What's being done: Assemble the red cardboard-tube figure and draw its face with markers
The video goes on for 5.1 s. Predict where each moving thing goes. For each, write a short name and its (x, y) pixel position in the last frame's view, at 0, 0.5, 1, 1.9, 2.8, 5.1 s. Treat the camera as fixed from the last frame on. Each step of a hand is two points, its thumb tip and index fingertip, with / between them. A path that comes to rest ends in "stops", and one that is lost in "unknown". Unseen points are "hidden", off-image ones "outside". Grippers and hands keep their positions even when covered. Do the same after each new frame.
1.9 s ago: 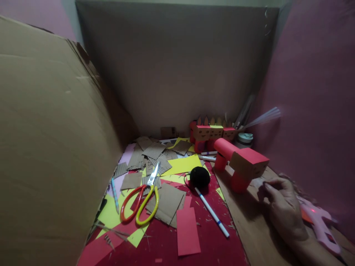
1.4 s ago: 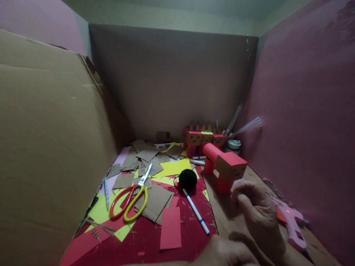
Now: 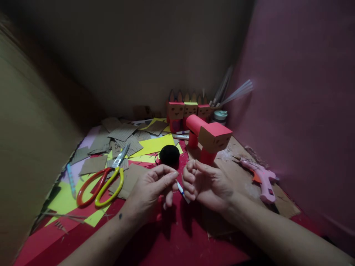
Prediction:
left hand: (181, 173)/(178, 180) (186, 187)/(183, 190) (175, 176)/(177, 183) unknown
right hand: (194, 162)/(191, 171) (193, 164)/(185, 170) (190, 167)/(182, 174) (182, 172)/(190, 176) (177, 180)/(177, 183) (177, 177)/(173, 183)

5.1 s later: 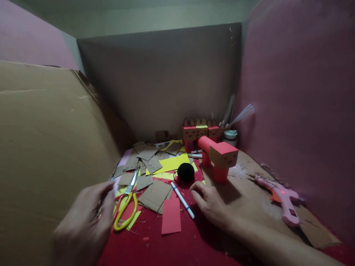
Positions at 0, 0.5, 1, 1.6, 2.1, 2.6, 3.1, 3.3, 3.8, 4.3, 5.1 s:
red cardboard-tube figure with box head: (219, 157) (219, 157) (219, 157) (219, 157) (219, 157) (219, 157) (217, 154) (215, 155) (208, 148) (179, 151) (193, 157)
white and blue marker: (183, 200) (183, 200) (183, 200) (190, 184) (214, 182) (286, 158) (259, 158) (262, 159) (295, 166) hidden (248, 201)
white marker cap: (174, 185) (174, 185) (174, 185) (179, 182) (192, 189) (187, 187) (184, 187) (184, 187) (184, 187) (184, 187) hidden
left hand: (122, 185)/(126, 176) (164, 163)/(166, 161) (160, 166)/(160, 172) (176, 185)/(176, 189) (193, 192)/(189, 201) (188, 185)/(191, 183) (232, 179)/(224, 162) (231, 179)/(222, 160) (222, 174)/(214, 159) (197, 177)/(192, 164) (207, 185)/(205, 167)
right hand: (193, 190)/(190, 195) (195, 187)/(194, 192) (196, 187)/(195, 190) (193, 190)/(189, 185) (196, 177)/(200, 195) (266, 140)/(266, 146) (239, 151)/(238, 152) (236, 152)/(235, 153) (261, 151)/(254, 150) (233, 179)/(234, 174) (214, 183)/(216, 182)

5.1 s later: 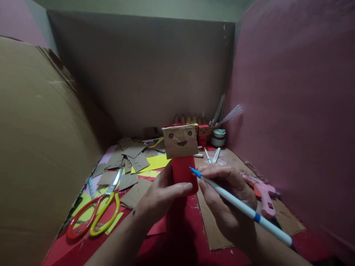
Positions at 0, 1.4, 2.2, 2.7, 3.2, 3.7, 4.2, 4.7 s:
white and blue marker: (240, 205) (238, 204) (232, 204) (230, 204) (228, 203) (226, 204) (223, 208) (221, 212)
left hand: (194, 185)/(194, 166) (197, 186)/(193, 163) (195, 181)/(189, 164) (195, 182)/(189, 158) (196, 185)/(187, 153) (196, 186)/(194, 157) (193, 194)/(191, 154) (192, 192)/(187, 152)
right hand: (201, 182)/(204, 181) (202, 179)/(203, 183) (199, 180)/(200, 179) (199, 181)/(199, 179) (199, 180)/(198, 178) (199, 181)/(198, 180) (195, 184)/(193, 185) (193, 191)/(191, 191)

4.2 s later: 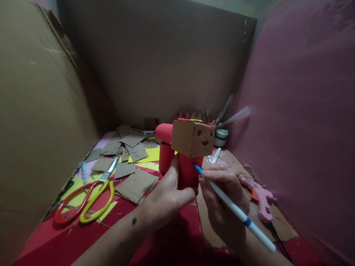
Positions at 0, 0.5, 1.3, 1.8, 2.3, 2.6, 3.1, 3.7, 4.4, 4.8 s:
white and blue marker: (234, 208) (232, 212) (239, 218) (246, 203) (244, 202) (245, 202) (246, 203) (245, 201) (248, 204) (250, 207)
left hand: (198, 190)/(198, 149) (197, 188)/(194, 146) (199, 189)/(197, 159) (200, 188)/(195, 154) (201, 190)/(195, 152) (197, 191)/(196, 159) (200, 191)/(199, 164) (200, 189)/(200, 168) (201, 187)/(197, 165) (202, 187)/(197, 164)
right hand: (202, 180)/(203, 180) (200, 187)/(200, 187) (204, 187)/(203, 193) (211, 181)/(214, 180) (209, 179)/(212, 177) (210, 178)/(213, 176) (211, 177)/(216, 174) (212, 176)/(214, 175) (213, 181)/(216, 184) (214, 184)/(219, 189)

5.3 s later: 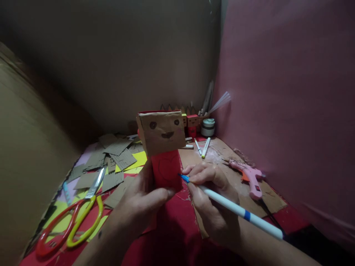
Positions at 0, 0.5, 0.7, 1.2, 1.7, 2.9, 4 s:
white and blue marker: (231, 205) (230, 212) (228, 215) (227, 216) (227, 213) (228, 208) (231, 198)
right hand: (189, 182)/(191, 189) (188, 184)/(191, 195) (187, 185)/(191, 197) (186, 187)/(188, 198) (186, 190)/(188, 199) (189, 186)/(191, 194) (191, 176)/(195, 176)

